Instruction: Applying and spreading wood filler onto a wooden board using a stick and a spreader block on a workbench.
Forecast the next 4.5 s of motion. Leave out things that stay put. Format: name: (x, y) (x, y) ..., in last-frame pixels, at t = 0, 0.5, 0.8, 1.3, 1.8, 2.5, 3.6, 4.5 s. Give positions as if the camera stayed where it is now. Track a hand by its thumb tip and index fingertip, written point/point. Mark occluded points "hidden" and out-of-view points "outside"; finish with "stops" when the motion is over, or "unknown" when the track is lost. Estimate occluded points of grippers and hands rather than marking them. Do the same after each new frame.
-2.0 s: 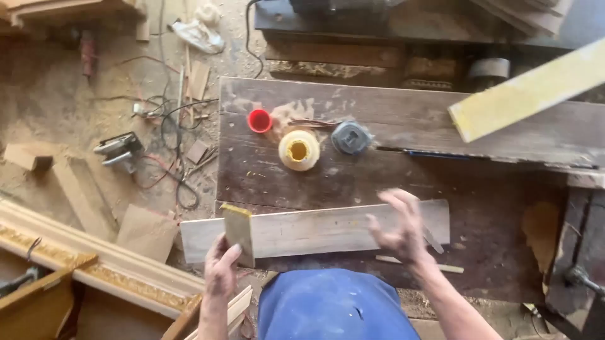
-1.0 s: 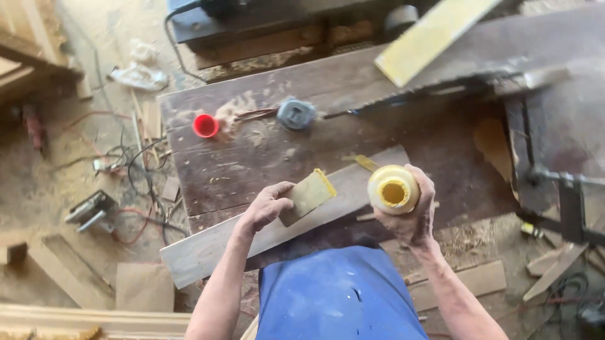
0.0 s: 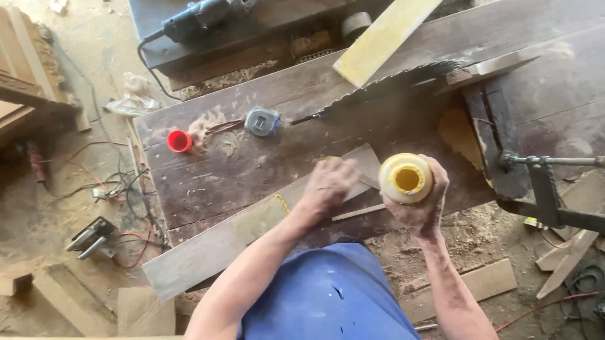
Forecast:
open plastic bottle of yellow filler: (406, 178) (414, 192) (370, 186) (349, 185) (339, 181) (326, 183) (348, 179) (373, 178)
flat stick with filler-coated tip: (363, 178) (335, 173) (341, 201) (321, 203) (318, 200) (311, 200) (304, 177) (321, 194)
left hand: (346, 182)/(353, 181) (326, 174)/(333, 176) (327, 216)/(334, 215) (302, 221)/(309, 216) (305, 212)/(323, 207) (310, 210)/(318, 210) (287, 178)/(289, 172) (307, 207)/(306, 203)
right hand: (383, 192)/(428, 162) (392, 202)/(437, 178) (360, 201)/(388, 168) (344, 199)/(365, 167) (338, 196)/(354, 164) (320, 201)/(335, 163) (347, 199)/(363, 165) (374, 202)/(384, 159)

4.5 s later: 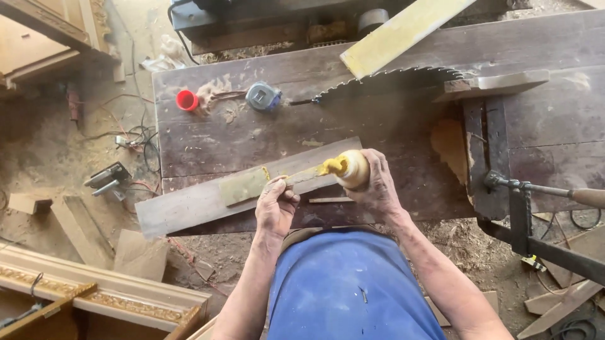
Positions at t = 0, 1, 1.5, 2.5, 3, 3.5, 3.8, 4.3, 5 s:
flat pale yellow spreader block: (244, 187) (244, 187) (244, 187) (244, 187) (244, 187) (259, 178) (248, 180) (292, 194) (304, 193)
open plastic bottle of yellow filler: (351, 169) (401, 144) stops
flat stick with filler-coated tip: (302, 176) (294, 190) (291, 185) (383, 150) (398, 139) stops
left hand: (282, 181)/(281, 177) (288, 208)/(291, 193) (287, 212)/(285, 193) (380, 158)/(387, 158) (282, 155)/(274, 136) (262, 197)/(235, 177) (249, 196)/(232, 172) (289, 208)/(279, 188) (310, 202)/(304, 182)
right hand: (346, 191)/(362, 152) (386, 163)/(428, 131) (385, 160)/(422, 130) (388, 178)/(394, 175) (380, 187)/(384, 180) (355, 184)/(363, 172) (348, 188)/(355, 177) (296, 197)/(298, 198) (351, 203)/(351, 200)

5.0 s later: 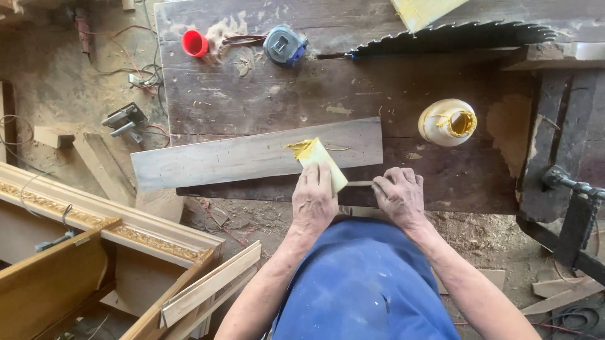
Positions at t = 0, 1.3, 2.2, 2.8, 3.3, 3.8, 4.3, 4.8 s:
flat pale yellow spreader block: (322, 165) (353, 159) (283, 148) (324, 144) (350, 183) (356, 175) (286, 154) (353, 146)
thin clean wooden strip: (369, 183) (419, 185) stops
left hand: (329, 184)/(325, 161) (353, 172)/(362, 157) (295, 164)/(295, 150) (330, 148)/(324, 145) (349, 197)/(358, 183) (360, 201)/(364, 178) (290, 160)/(283, 158) (346, 159)/(360, 146)
right hand: (375, 186)/(376, 183) (379, 165)/(385, 158) (384, 163)/(384, 160) stops

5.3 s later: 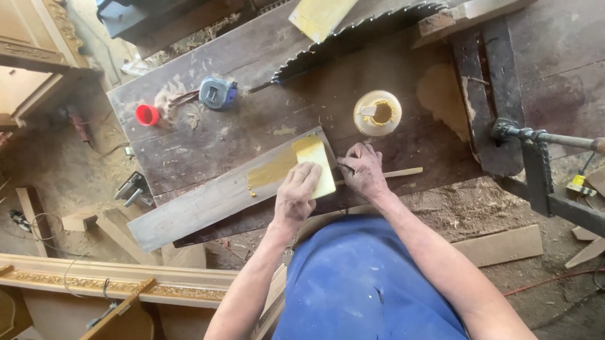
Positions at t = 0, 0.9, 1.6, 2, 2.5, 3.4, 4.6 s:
flat pale yellow spreader block: (315, 168) (307, 185) (265, 190) (243, 174) (305, 160) (284, 165) (299, 158)
left hand: (308, 188)/(319, 168) (295, 205)/(309, 186) (259, 205)/(262, 190) (245, 179)/(237, 180) (296, 171)/(306, 156) (277, 180)/(287, 166) (294, 169)/(303, 155)

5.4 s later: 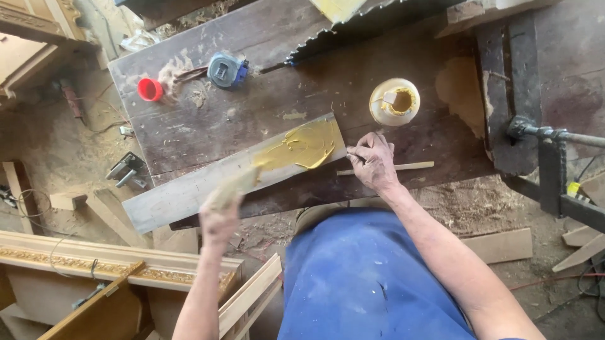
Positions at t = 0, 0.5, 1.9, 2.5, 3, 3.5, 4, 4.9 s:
flat pale yellow spreader block: (236, 187) (291, 165) (247, 185) (235, 182) (224, 190) (203, 194) (254, 180) (242, 189)
left hand: (240, 197)/(240, 189) (297, 172)/(285, 172) (247, 192)/(250, 187) (241, 187)/(227, 194) (236, 202)/(234, 195) (207, 201)/(195, 205) (256, 191)/(252, 179) (238, 201)/(235, 187)

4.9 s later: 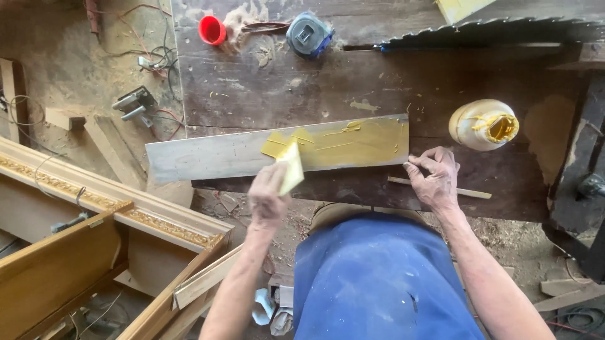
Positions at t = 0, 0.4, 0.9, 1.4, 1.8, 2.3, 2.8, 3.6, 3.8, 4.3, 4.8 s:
flat pale yellow spreader block: (289, 168) (317, 159) (289, 143) (304, 146) (212, 162) (192, 179) (299, 165) (247, 161) (240, 161) (277, 147) (274, 161)
left hand: (281, 179)/(282, 164) (308, 176)/(309, 161) (295, 152)/(288, 146) (315, 152)/(308, 148) (221, 169)/(218, 170) (198, 186)/(197, 188) (295, 178)/(294, 168) (253, 167)/(250, 160) (242, 168)/(233, 163) (277, 152)/(277, 153) (275, 166)/(274, 164)

